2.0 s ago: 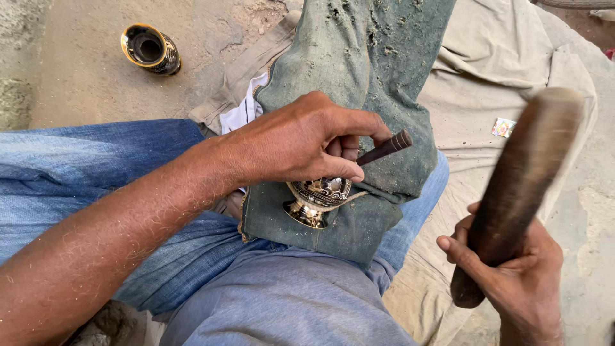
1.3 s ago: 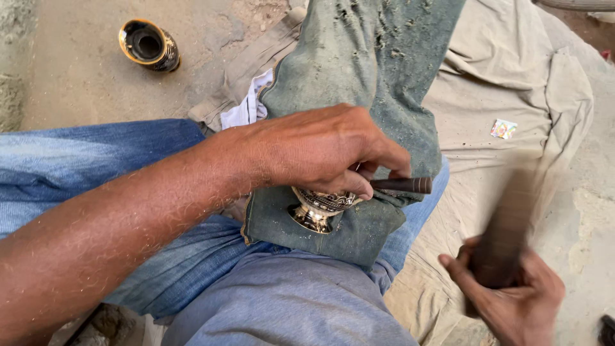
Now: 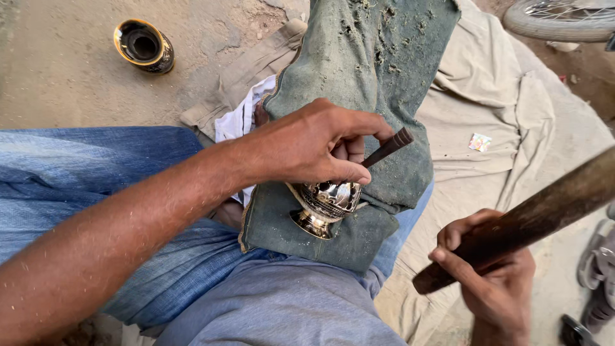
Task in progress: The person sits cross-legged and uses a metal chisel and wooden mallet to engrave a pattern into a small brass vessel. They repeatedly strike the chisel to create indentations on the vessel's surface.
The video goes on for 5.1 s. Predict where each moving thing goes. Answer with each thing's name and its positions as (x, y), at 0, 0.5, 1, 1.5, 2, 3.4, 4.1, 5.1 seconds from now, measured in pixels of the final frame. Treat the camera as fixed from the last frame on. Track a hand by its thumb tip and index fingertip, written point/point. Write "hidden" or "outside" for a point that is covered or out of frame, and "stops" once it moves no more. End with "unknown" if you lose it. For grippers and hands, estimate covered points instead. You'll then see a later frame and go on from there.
dark metal chisel: (384, 150) (408, 177) (413, 176) (407, 171) (409, 163) (396, 151) (394, 148) (400, 165)
wooden mallet stick: (524, 221) (506, 211) (586, 248) (526, 192) (592, 186) (527, 155) (524, 152) (595, 243)
left hand: (366, 184)/(392, 144) (380, 202)/(417, 170) (385, 203)/(422, 170) (384, 197)/(420, 160) (387, 193)/(419, 150) (384, 178)/(411, 128) (383, 173)/(408, 122) (376, 188)/(404, 156)
right hand: (439, 254)/(468, 218) (492, 242)/(512, 223) (518, 243)/(551, 220) (519, 239)/(538, 211) (518, 230)/(536, 202) (539, 202)/(554, 175) (552, 198)/(561, 169) (581, 218)/(594, 213)

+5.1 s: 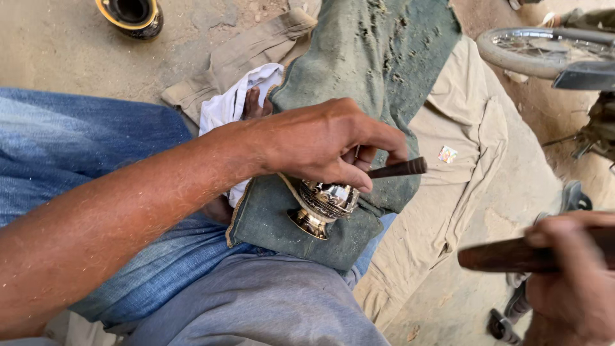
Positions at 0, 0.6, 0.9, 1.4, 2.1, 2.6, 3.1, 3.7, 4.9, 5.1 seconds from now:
dark metal chisel: (392, 170) (384, 197) (381, 207) (378, 212) (377, 212) (380, 214) (379, 207) (380, 201) (385, 193) (383, 194)
wooden mallet stick: (543, 253) (462, 255) (404, 235) (424, 252) (433, 264) (458, 295) (468, 275) (471, 260) (497, 247) (452, 229)
left hand: (367, 191)/(397, 162) (357, 216)/(391, 188) (352, 221)/(394, 199) (345, 225)/(384, 206) (344, 224)/(387, 210) (346, 225)/(390, 210) (350, 224)/(386, 201) (352, 215)/(392, 192) (359, 212)/(405, 185) (361, 213)/(404, 185)
right hand: (535, 231)/(544, 228) (389, 277)/(412, 256) (376, 262)/(393, 255) (393, 264)/(408, 260) (376, 273)/(391, 266) (393, 270)/(401, 273) (407, 267)/(418, 264) (397, 261)/(410, 261) (435, 246)/(446, 248) (427, 252)/(443, 248)

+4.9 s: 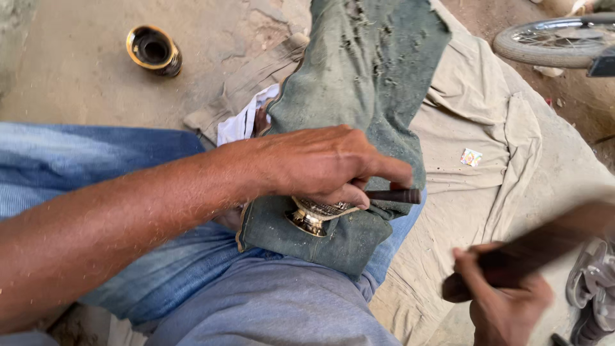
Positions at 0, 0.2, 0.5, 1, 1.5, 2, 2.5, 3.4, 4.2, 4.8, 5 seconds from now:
dark metal chisel: (388, 195) (386, 196) (385, 191) (313, 151) (329, 150) (343, 150) (355, 150) (356, 151) (353, 149) (355, 152) (362, 166)
wooden mallet stick: (529, 250) (477, 234) (531, 245) (403, 246) (392, 238) (396, 236) (481, 163) (419, 167) (448, 154) (496, 160) (489, 174)
left hand: (364, 216)/(407, 185) (366, 216)/(406, 185) (362, 212)/(403, 179) (330, 195)/(334, 154) (351, 278)/(372, 271) (344, 182)/(345, 157) (344, 172)/(356, 140) (345, 176)/(361, 142) (342, 176)/(358, 139) (344, 181)/(365, 139) (346, 186)/(370, 156)
right hand: (458, 252)/(471, 254) (452, 259)/(469, 255) (464, 258)/(479, 257) (386, 244)/(391, 242) (378, 234)/(381, 235) (381, 234)/(386, 230) (425, 209)/(443, 189) (435, 210)/(440, 186) (441, 206)/(451, 182) (445, 210)/(466, 190) (429, 219)/(445, 204)

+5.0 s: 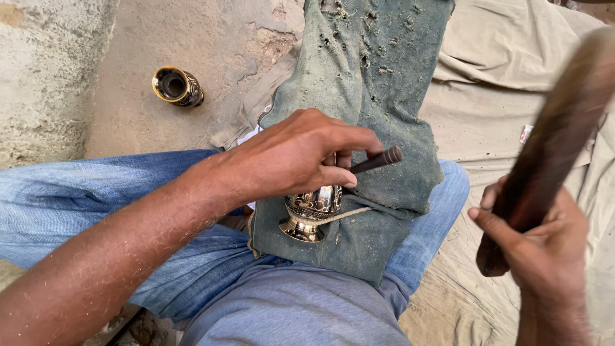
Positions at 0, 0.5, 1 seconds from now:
wooden mallet stick: (548, 154) (459, 198) (486, 235)
left hand: (356, 186)/(379, 152) (355, 194)/(383, 163) (367, 213)/(377, 186)
right hand: (474, 214)/(493, 196) (449, 231)/(467, 212) (429, 241)/(447, 232)

